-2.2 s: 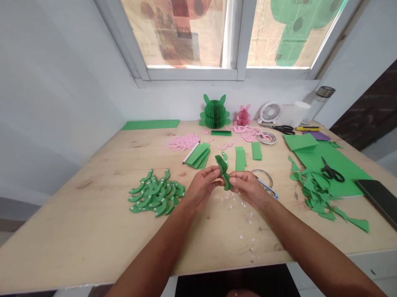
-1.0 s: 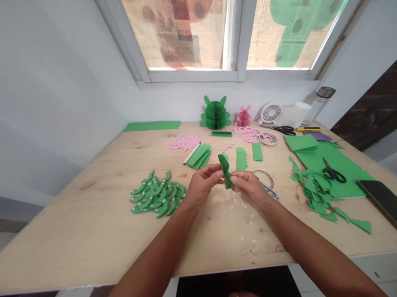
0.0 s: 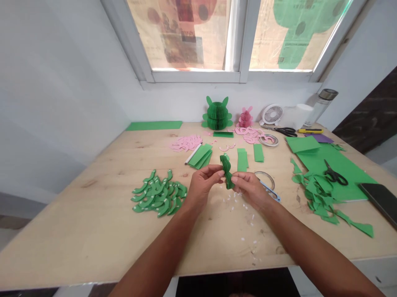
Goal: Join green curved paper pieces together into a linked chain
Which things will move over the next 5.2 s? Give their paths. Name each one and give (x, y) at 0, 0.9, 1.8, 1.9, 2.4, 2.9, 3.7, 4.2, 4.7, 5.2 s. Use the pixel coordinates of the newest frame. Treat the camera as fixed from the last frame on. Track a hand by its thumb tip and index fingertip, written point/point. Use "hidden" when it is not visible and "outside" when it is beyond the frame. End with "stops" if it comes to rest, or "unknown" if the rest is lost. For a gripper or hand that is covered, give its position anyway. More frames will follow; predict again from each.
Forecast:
joined green curved paper pieces: (227, 172) (223, 174) (222, 173) (222, 174) (227, 178) (228, 181) stops
left hand: (224, 173)/(224, 169) (222, 175)/(222, 168) (224, 175)/(220, 169) (223, 174)/(220, 169) (228, 178)/(225, 173) (230, 179)/(228, 177) stops
right hand: (231, 179)/(233, 186) (227, 182)/(225, 187) (231, 176)/(234, 190) (233, 173)/(231, 179) (233, 174)/(232, 176) (231, 177)/(231, 178) stops

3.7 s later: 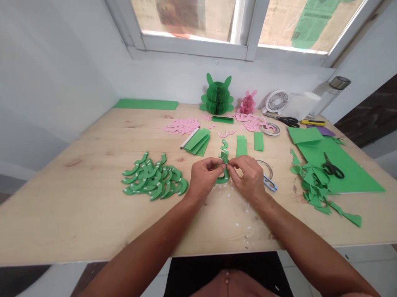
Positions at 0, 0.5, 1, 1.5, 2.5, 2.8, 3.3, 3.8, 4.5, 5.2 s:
joined green curved paper pieces: (226, 170) (226, 171) (226, 170) (226, 170) (225, 168) (227, 169) (223, 165) (221, 160) (218, 156) (219, 156)
left hand: (228, 167)/(225, 167) (229, 167)/(226, 167) (229, 167)/(227, 166) (229, 165)/(226, 166) (228, 166)/(225, 166) (228, 166)/(226, 166) (224, 162)/(220, 162) (226, 162)/(222, 157) stops

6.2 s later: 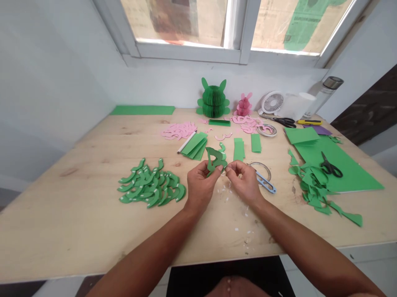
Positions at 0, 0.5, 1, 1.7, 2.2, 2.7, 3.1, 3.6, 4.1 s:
left hand: (223, 168)/(221, 165) (223, 168)/(222, 166) (223, 168)/(221, 165) (223, 168)/(221, 164) (223, 168)/(221, 164) (224, 169)/(223, 166) (219, 164)/(216, 160) (218, 164)/(215, 160) (222, 167)/(219, 163)

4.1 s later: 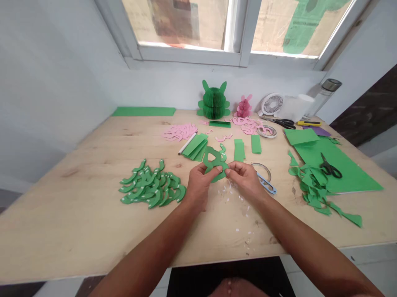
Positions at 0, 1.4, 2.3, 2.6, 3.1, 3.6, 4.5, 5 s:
joined green curved paper pieces: (216, 163) (221, 161) (228, 173) (226, 175) (223, 176) stops
left hand: (223, 168)/(220, 164) (219, 164)/(219, 167) (229, 172)/(226, 176) (226, 169)/(224, 166) (225, 168)/(224, 169) (225, 170)/(223, 172) (225, 172)/(224, 175) (223, 173)/(226, 175)

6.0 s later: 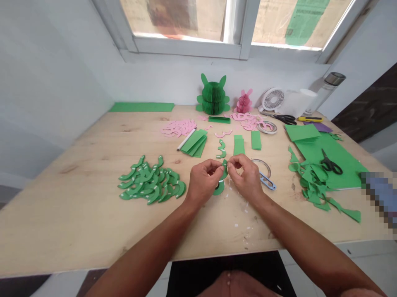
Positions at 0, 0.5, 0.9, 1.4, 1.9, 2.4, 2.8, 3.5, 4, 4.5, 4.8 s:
joined green curved paper pieces: (223, 176) (223, 173) (224, 166) (224, 171) (223, 173) (221, 173) (221, 172) (221, 173) (222, 173) (223, 171) (226, 168)
left hand: (224, 168)/(224, 171) (222, 169)/(224, 170) (221, 169)/(223, 169) (221, 170)/(223, 169) (223, 169)/(224, 169) (223, 165)/(219, 164) (223, 164)/(219, 164) (221, 161)/(221, 162) (223, 161)/(221, 163) (220, 158)/(222, 164) (225, 165)/(224, 167)

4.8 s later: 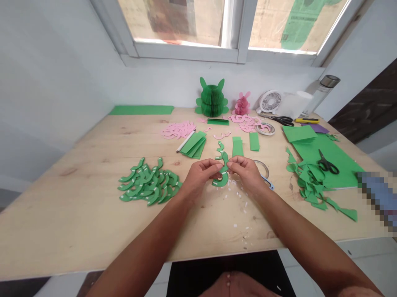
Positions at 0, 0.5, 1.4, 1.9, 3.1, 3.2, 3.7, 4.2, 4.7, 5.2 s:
joined green curved paper pieces: (224, 169) (222, 163) stops

